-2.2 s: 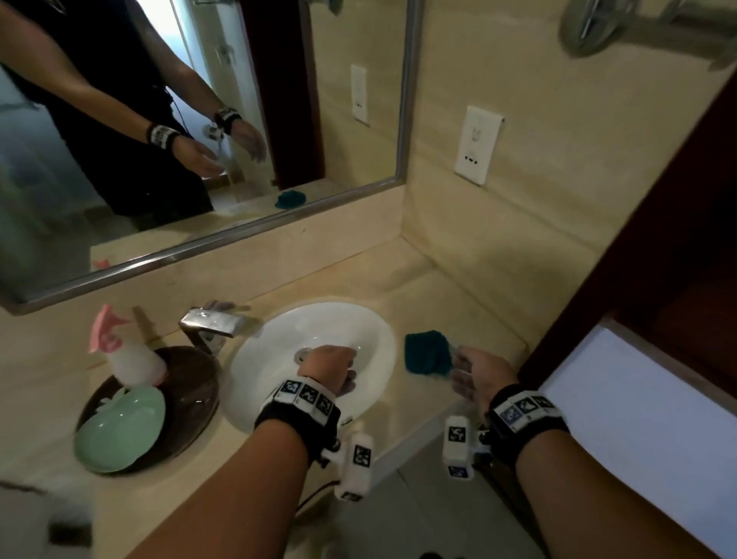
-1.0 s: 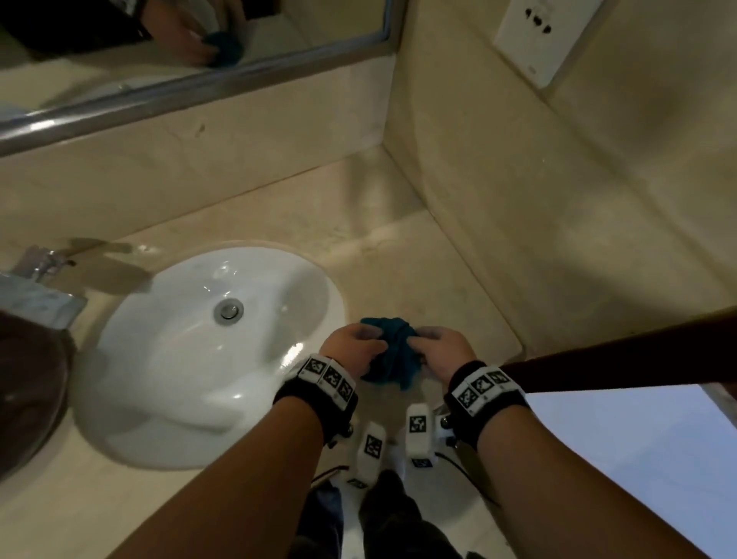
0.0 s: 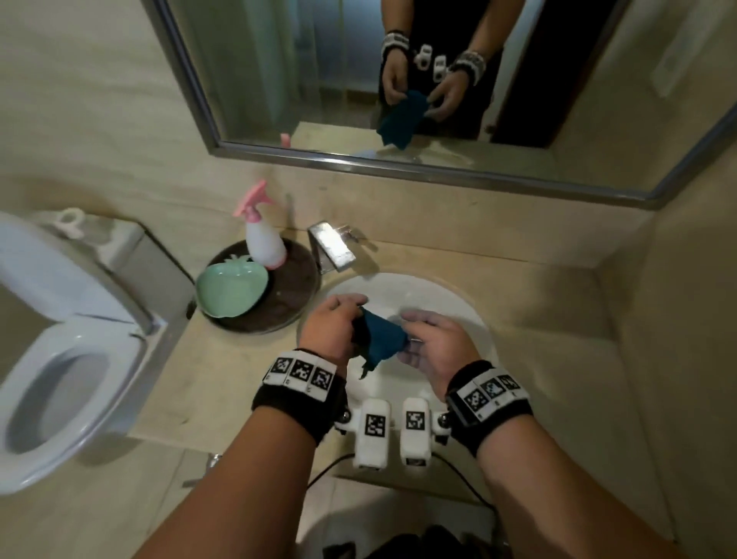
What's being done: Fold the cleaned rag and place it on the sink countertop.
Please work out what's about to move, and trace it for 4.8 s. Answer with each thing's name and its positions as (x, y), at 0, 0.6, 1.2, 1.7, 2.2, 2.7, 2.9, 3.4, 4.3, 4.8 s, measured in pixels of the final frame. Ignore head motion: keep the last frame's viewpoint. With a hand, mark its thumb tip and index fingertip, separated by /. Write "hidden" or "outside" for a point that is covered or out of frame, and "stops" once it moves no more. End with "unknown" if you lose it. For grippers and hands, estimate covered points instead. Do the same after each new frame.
teal rag: (380, 338) (212, 362) (204, 362) (217, 348) (201, 355) (198, 362) (192, 341) (204, 379) (236, 379) (234, 379)
left hand: (353, 312)/(365, 302) (207, 340)/(202, 329) (198, 351)/(201, 336) (209, 344)/(218, 335) (203, 338)/(199, 332) (145, 351)/(154, 350) (136, 314)/(145, 313) (164, 388)/(161, 390) (189, 350)/(187, 358) (173, 364)/(176, 367)
right hand: (399, 326)/(396, 319) (240, 338)/(244, 323) (234, 344)/(238, 322) (232, 322)/(236, 302) (231, 349)/(224, 335) (255, 327)/(258, 326) (261, 302)/(258, 299) (251, 386)/(253, 385) (291, 357)/(302, 350) (290, 372)/(304, 367)

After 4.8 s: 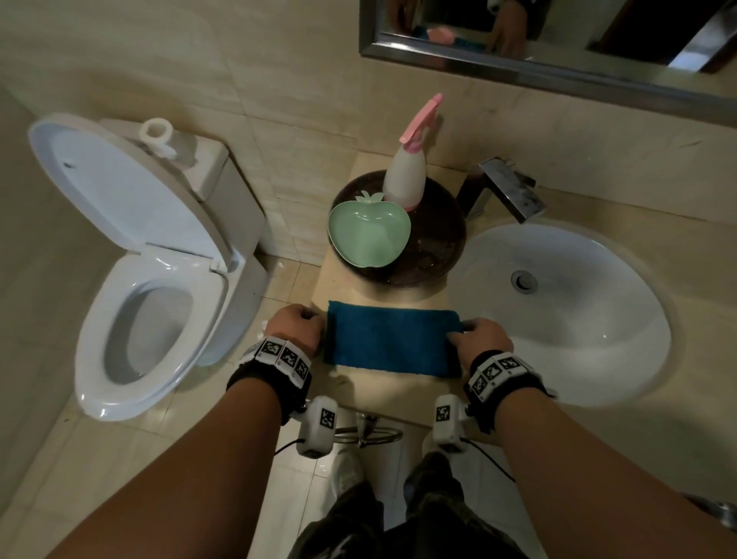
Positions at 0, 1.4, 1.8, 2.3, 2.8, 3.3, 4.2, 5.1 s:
teal rag: (391, 339) (391, 339) (366, 336) (339, 332) (363, 329) (464, 271) (428, 196) (403, 302)
left hand: (322, 318)/(324, 322) (335, 347)/(334, 343) (321, 342)/(322, 342) (291, 348)/(292, 347) (294, 333)/(294, 334) (338, 264)/(336, 270) (401, 190)/(390, 211) (379, 313)/(386, 304)
right hand: (449, 334)/(457, 329) (430, 342)/(451, 344) (384, 317)/(398, 292) (337, 363)/(348, 323) (371, 330)/(370, 323) (468, 260)/(464, 261) (443, 192)/(439, 198) (413, 322)/(421, 312)

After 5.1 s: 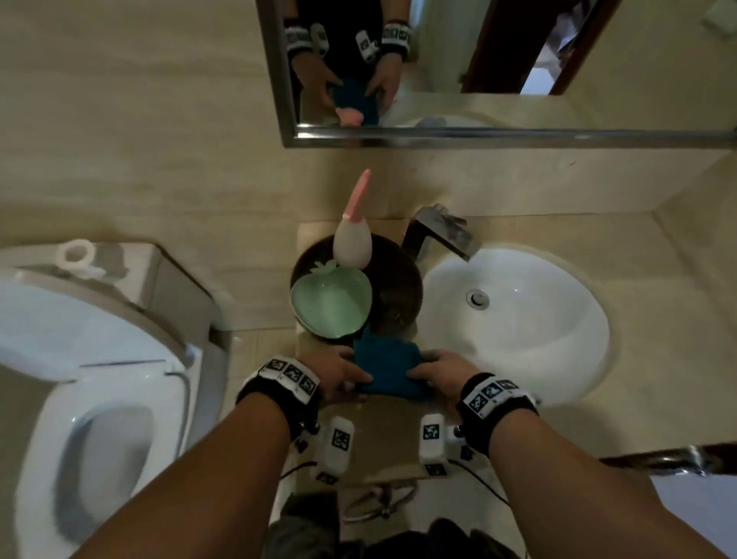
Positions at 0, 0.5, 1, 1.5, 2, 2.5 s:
teal rag: (388, 365) (391, 392) (379, 390) (404, 379) (409, 289) (392, 283)
left hand: (370, 385)/(373, 373) (352, 387)/(352, 390) (314, 378)/(304, 359) (320, 334)/(313, 309) (328, 319)/(317, 291) (329, 311)/(319, 286)
right hand: (403, 381)/(406, 367) (425, 387)/(427, 384) (397, 395)/(403, 359) (403, 377)/(413, 369) (409, 297)/(417, 290) (390, 298)/(390, 280)

